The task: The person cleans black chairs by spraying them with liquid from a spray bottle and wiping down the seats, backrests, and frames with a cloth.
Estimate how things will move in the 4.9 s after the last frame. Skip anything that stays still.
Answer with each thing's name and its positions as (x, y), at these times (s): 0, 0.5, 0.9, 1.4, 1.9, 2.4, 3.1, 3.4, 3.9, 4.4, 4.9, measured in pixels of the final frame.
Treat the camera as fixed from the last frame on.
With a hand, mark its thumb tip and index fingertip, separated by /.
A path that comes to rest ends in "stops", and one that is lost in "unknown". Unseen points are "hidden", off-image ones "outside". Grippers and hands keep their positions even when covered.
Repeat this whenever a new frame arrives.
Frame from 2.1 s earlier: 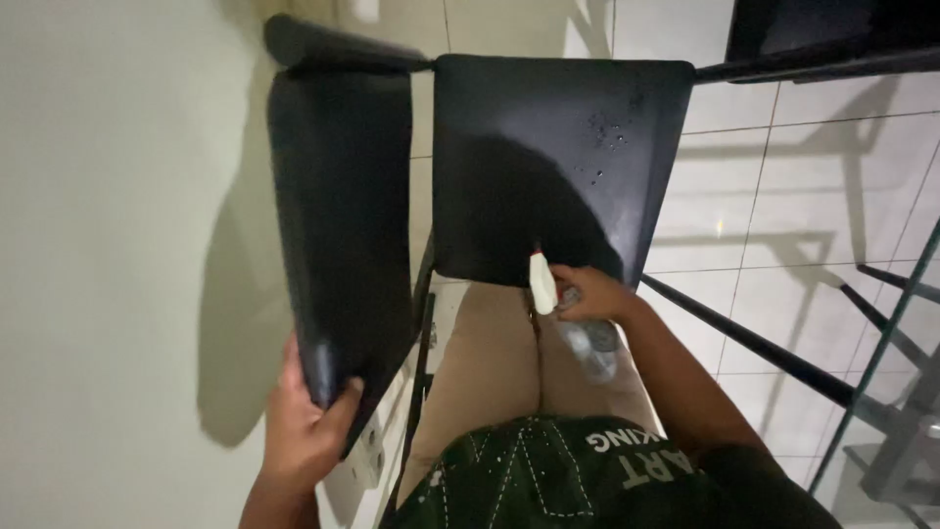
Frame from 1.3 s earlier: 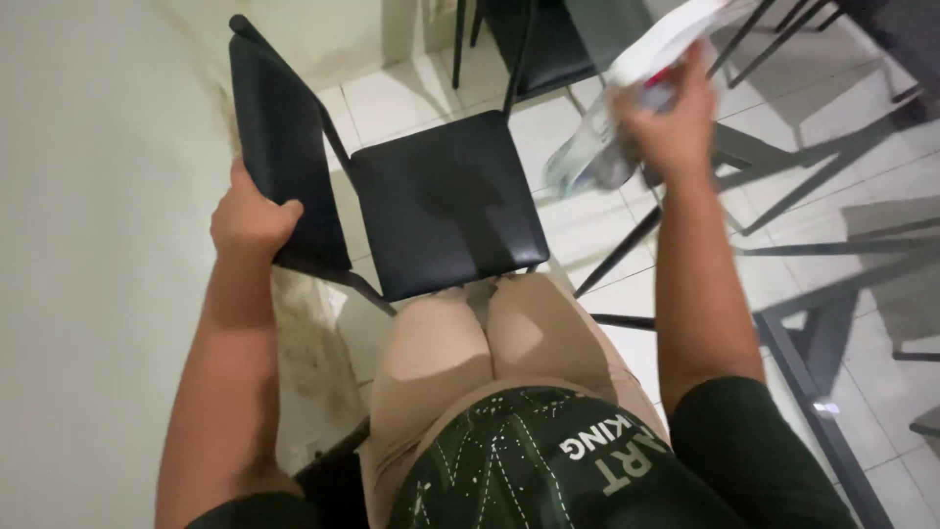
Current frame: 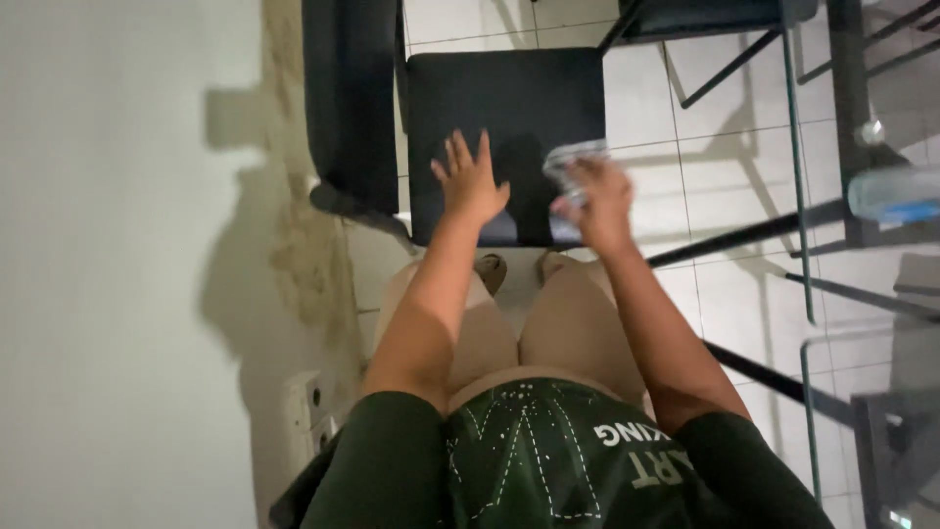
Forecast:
grey and blue striped cloth: (577, 173) (570, 141) (498, 110) (577, 69) (447, 87) (589, 97) (590, 87) (584, 129) (579, 137) (527, 208) (566, 116)
left hand: (508, 185)/(480, 128) (499, 235)/(468, 171) (499, 236)/(469, 174) (500, 234)/(472, 175) (502, 235)/(474, 176) (500, 231)/(469, 168) stops
right hand: (561, 202)/(572, 166) (556, 143)/(566, 113) (475, 125)/(483, 85) (553, 55)/(573, 41) (431, 89)/(434, 63) (576, 98)/(602, 78) (578, 86)/(604, 56) (571, 139)/(585, 107) (552, 148)/(572, 111) (518, 217)/(505, 190) (547, 127)/(567, 91)

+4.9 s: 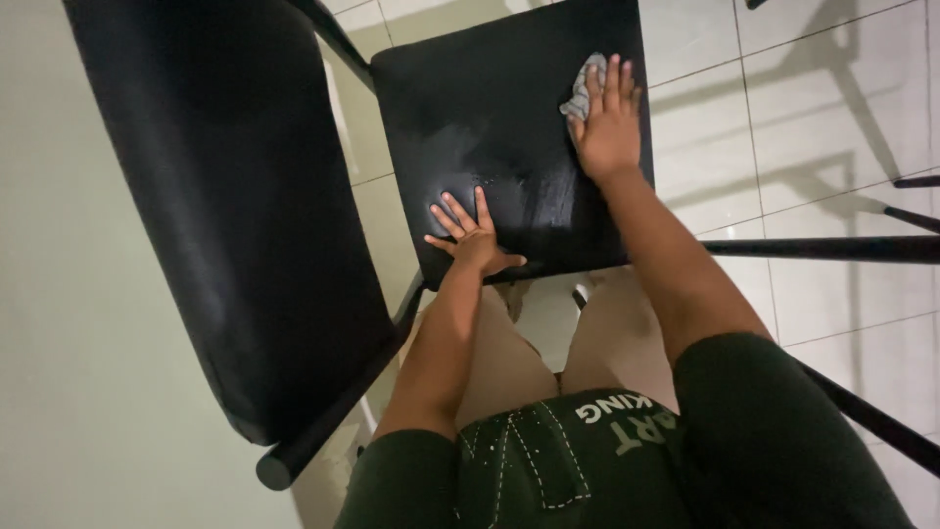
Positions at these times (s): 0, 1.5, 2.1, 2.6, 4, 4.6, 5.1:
grey and blue striped cloth: (592, 96) (547, 257) (636, 224) (605, 224) (652, 192) (632, 149) (523, 174)
left hand: (524, 263)/(472, 188) (510, 281)/(482, 210) (510, 292)/(482, 225) (511, 278)/(481, 227) stops
right hand: (568, 121)/(591, 66) (540, 279)/(521, 246) (617, 251)/(625, 202) (605, 243)/(587, 210) (637, 189)/(662, 165) (620, 180)/(631, 140) (505, 207)/(481, 167)

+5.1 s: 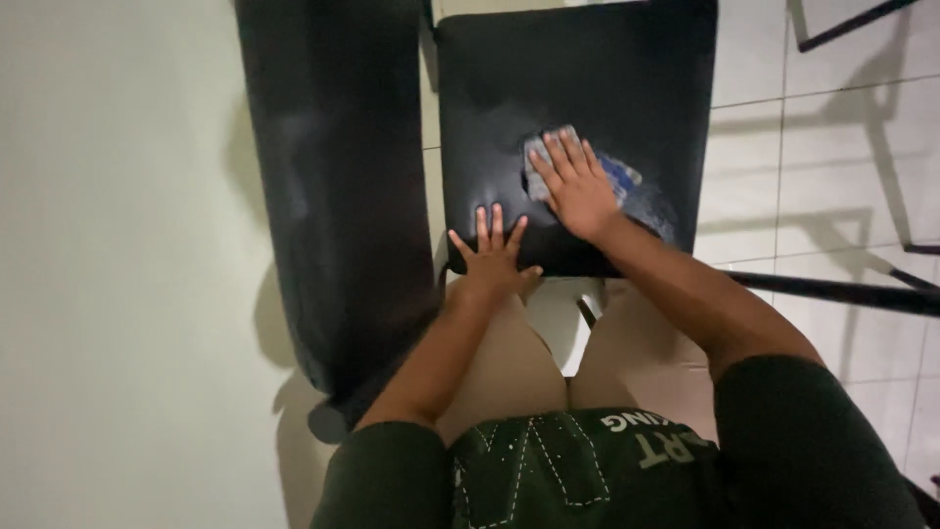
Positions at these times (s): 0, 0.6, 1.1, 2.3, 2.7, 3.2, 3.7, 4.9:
grey and blue striped cloth: (573, 168) (491, 50) (472, 173) (589, 222) (594, 229) (626, 243) (601, 198) (507, 223)
left hand: (541, 274)/(522, 217) (537, 279)/(523, 222) (536, 278)/(523, 246) (517, 277)/(519, 229) (520, 373)/(516, 342) (492, 358)/(473, 338) (463, 270)/(465, 244) (524, 303)/(499, 266)
right hand: (546, 198)/(532, 152) (454, 62)/(451, 18) (418, 207)/(408, 180) (565, 246)/(550, 215) (593, 245)/(590, 224) (621, 268)/(640, 232) (576, 227)/(585, 190) (504, 251)/(475, 245)

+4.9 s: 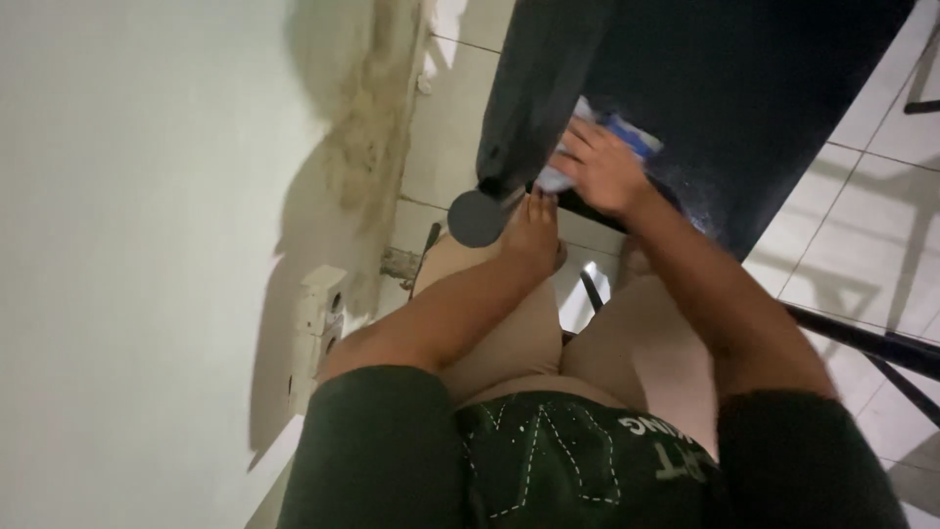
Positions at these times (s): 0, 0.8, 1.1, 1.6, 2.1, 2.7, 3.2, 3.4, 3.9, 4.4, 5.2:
grey and blue striped cloth: (593, 144) (643, 184) (572, 152) (609, 184) (674, 209) (653, 201) (586, 116) (591, 117) (691, 63) (837, 12) (586, 121)
left hand: (562, 240)/(553, 192) (595, 214)/(589, 184) (562, 232)/(563, 190) (543, 230)/(533, 185) (555, 221)/(548, 174) (553, 212)/(553, 162) (570, 202)/(553, 149) (570, 191)/(547, 147) (588, 190)/(555, 143) (589, 194)/(556, 143) (584, 201)/(562, 162)
right hand: (575, 174)/(549, 155) (620, 226)/(598, 202) (547, 196)/(532, 173) (598, 223)/(573, 203) (659, 251)/(631, 228) (632, 236)/(607, 216) (567, 172)/(546, 132) (592, 157)/(573, 116) (662, 87)/(685, 43) (789, 33)/outside (563, 160)/(548, 116)

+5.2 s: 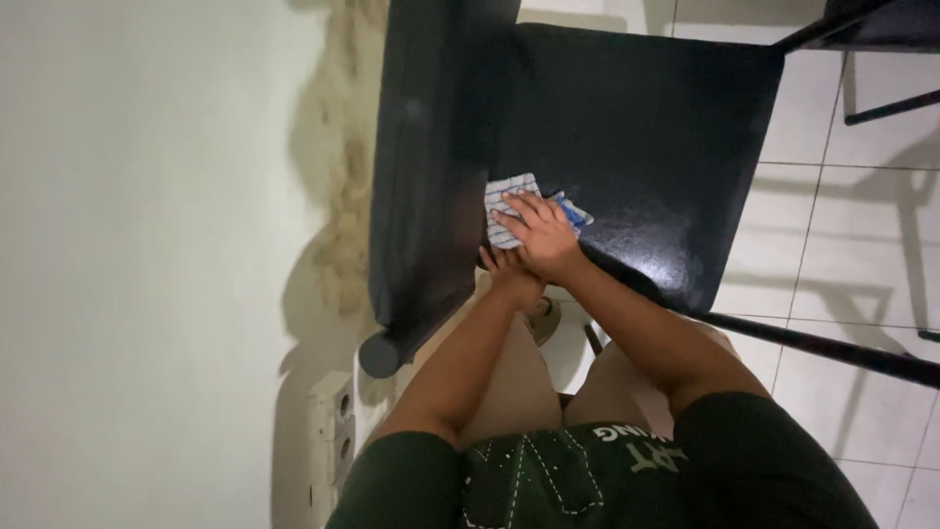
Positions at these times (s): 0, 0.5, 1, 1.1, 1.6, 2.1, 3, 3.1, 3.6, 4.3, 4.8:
grey and blue striped cloth: (529, 210) (553, 63) (756, 92) (726, 110) (637, 198) (590, 255) (597, 261) (652, 234) (755, 108) (666, 194) (607, 222)
left hand: (551, 273)/(526, 241) (551, 269)/(512, 233) (551, 266)/(514, 231) (551, 265)/(513, 229) (550, 264)/(510, 224) (546, 264)/(509, 221) (546, 262)/(506, 220) (547, 262)/(507, 221) (549, 270)/(509, 231) stops
right hand: (518, 245)/(495, 213) (534, 91)/(534, 42) (717, 111)/(760, 69) (687, 126)/(724, 90) (630, 234)/(616, 195) (573, 281)/(576, 238) (583, 288)/(586, 245) (626, 261)/(634, 219) (723, 107)/(770, 82) (643, 230)/(631, 195) (581, 253)/(577, 205)

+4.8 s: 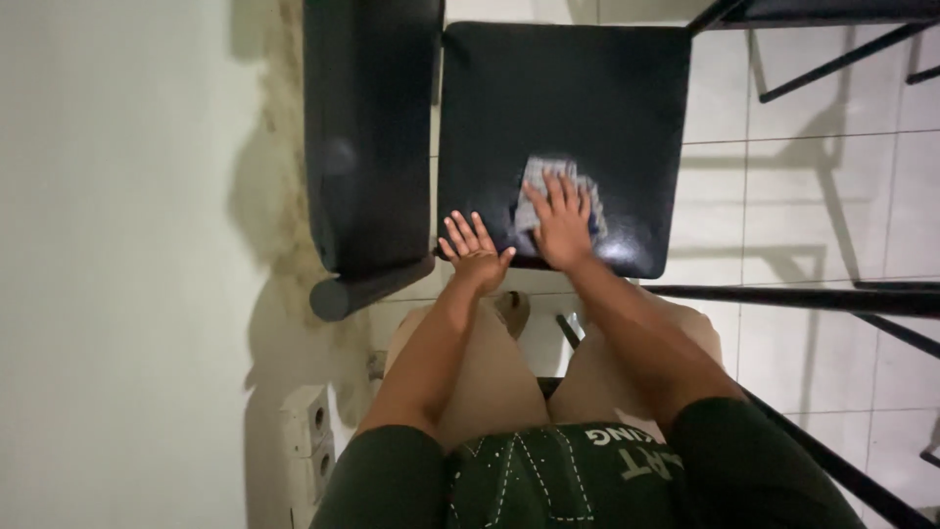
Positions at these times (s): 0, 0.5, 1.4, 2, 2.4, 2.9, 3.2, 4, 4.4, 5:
grey and blue striped cloth: (557, 197) (521, 48) (558, 218) (530, 245) (620, 220) (480, 205) (490, 221) (480, 233) (633, 253) (477, 207)
left hand: (513, 249)/(472, 215) (514, 253)/(473, 222) (519, 260)/(468, 213) (485, 307)/(472, 268) (479, 293)/(435, 262) (482, 278)/(441, 248) stops
right hand: (537, 230)/(527, 184) (499, 72)/(491, 33) (547, 246)/(527, 222) (521, 256)/(517, 234) (600, 250)/(589, 220) (449, 243)/(435, 212) (473, 267)/(452, 248) (464, 277)/(446, 258) (627, 301)/(606, 289) (461, 245)/(438, 220)

